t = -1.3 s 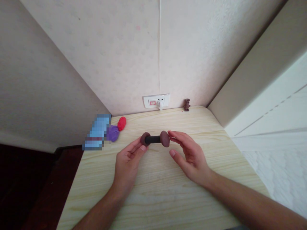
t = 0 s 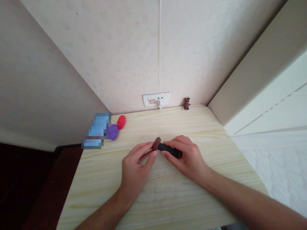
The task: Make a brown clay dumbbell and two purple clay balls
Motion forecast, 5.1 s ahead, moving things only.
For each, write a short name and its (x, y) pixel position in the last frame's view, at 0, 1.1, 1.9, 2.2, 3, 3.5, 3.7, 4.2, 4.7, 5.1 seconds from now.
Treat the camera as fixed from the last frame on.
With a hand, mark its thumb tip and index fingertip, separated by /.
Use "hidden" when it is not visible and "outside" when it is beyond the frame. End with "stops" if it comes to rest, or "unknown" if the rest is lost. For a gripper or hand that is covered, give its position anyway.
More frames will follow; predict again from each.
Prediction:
brown clay dumbbell with black handle: (169, 149) (158, 145) (161, 134) (168, 129) (204, 123) (198, 115) stops
left hand: (155, 153)/(157, 144) (144, 143)/(143, 136) (147, 143)/(148, 135) (154, 142)/(153, 128) (199, 134)/(196, 124) (194, 122)/(194, 114) (194, 123)/(193, 115) (192, 122)/(190, 115) (173, 139)/(175, 135) (117, 134)/(115, 132)
right hand: (164, 152)/(163, 145) (164, 157)/(166, 135) (176, 139)/(176, 129) (191, 141)/(189, 127) (227, 130)/(220, 120) (214, 117)/(208, 112) (212, 114)/(206, 110) (212, 115)/(207, 110) (218, 125)/(217, 117) (196, 137)/(194, 125)

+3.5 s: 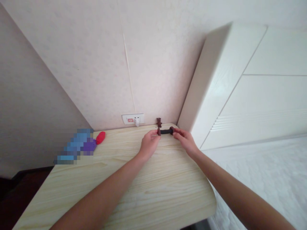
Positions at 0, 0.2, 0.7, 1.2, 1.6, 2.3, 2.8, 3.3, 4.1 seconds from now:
purple clay lump: (89, 147) (89, 147) (89, 147) (89, 147) (92, 145) (116, 156) (129, 155) (127, 159) (128, 155)
left hand: (160, 137)/(161, 131) (160, 138)/(161, 132) (159, 137)/(159, 132) (139, 150)/(142, 147) (93, 148)/(92, 146) (116, 163)/(116, 146) (129, 158)/(130, 154) (123, 157)/(127, 157) (127, 162)/(127, 154)
right hand: (174, 133)/(172, 129) (173, 131)/(172, 128) (173, 132)/(173, 128) (175, 139)/(177, 133) (151, 146)/(153, 138) (119, 159)/(125, 142) (127, 162)/(131, 150) (125, 156)/(127, 156) (126, 160)/(130, 149)

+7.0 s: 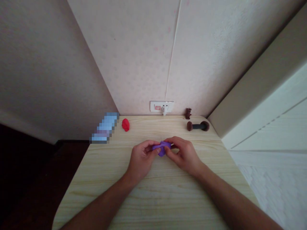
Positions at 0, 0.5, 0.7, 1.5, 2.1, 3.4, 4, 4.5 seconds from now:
left hand: (163, 149)/(161, 144) (161, 143)/(157, 139) (164, 147)/(161, 142) (158, 141)/(156, 152) (165, 149)/(164, 147) (160, 143)/(162, 145) (164, 150)/(163, 146) (160, 142)/(156, 137)
right hand: (166, 148)/(162, 145) (167, 140)/(165, 144) (165, 143)/(166, 145) (160, 156)/(161, 148) (163, 149)/(164, 140) (168, 141)/(166, 144) (163, 148)/(163, 148) (163, 149)/(164, 138)

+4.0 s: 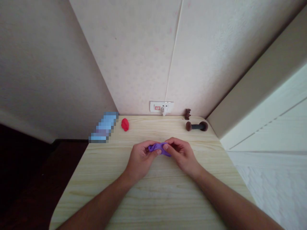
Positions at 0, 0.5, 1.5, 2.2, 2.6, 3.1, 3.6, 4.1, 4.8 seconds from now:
purple clay lump: (160, 148) (160, 149) (160, 148) (161, 155) (162, 156) (164, 155) (159, 149) (161, 147) (164, 149)
left hand: (163, 151)/(163, 146) (159, 142)/(156, 138) (159, 143)/(160, 142) (163, 146)/(162, 150) (160, 143)/(157, 154) (170, 157)/(165, 151) (161, 144)/(160, 142) (162, 144)/(161, 141) (164, 151)/(158, 136)
right hand: (163, 148)/(162, 148) (162, 149)/(163, 138) (164, 148)/(164, 146) (159, 154)/(162, 149) (163, 146)/(164, 151) (164, 144)/(166, 149) (163, 148)/(162, 149) (164, 146)/(169, 135) (163, 150)/(161, 149)

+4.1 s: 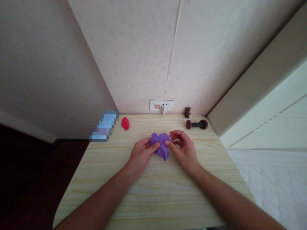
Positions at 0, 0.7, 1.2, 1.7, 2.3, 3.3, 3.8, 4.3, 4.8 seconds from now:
left hand: (162, 142)/(161, 140) (165, 149)/(158, 134) (159, 142)/(158, 141) (157, 142)/(157, 139) (160, 146)/(156, 140) (162, 145)/(159, 139) (162, 147)/(162, 141) (162, 144)/(159, 142) (161, 143)/(161, 142)
right hand: (164, 144)/(169, 134) (163, 148)/(161, 147) (162, 149)/(163, 140) (165, 145)/(163, 139) (164, 148)/(159, 139) (163, 147)/(163, 142) (166, 143)/(166, 140) (161, 152)/(163, 140) (160, 154)/(163, 148)

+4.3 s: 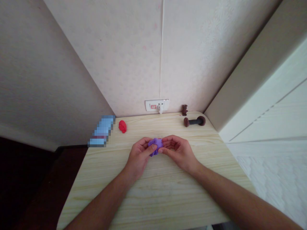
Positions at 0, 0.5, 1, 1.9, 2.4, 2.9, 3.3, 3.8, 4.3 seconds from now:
purple clay lump: (156, 146) (157, 146) (160, 142) (158, 147) (160, 144) (159, 147) (155, 149) (156, 153) (152, 153)
left hand: (159, 145)/(156, 143) (158, 144)/(159, 142) (162, 148)/(161, 138) (158, 144)/(161, 140) (158, 149)/(160, 139) (161, 150)/(161, 137) (163, 152)/(157, 134) (161, 157)/(155, 132) (156, 152)/(153, 135)
right hand: (159, 153)/(160, 140) (158, 155)/(161, 148) (162, 146)/(167, 145) (160, 154)/(159, 144) (161, 145)/(162, 142) (160, 144)/(162, 148) (160, 143)/(160, 155) (159, 156)/(153, 147) (160, 159)/(153, 151)

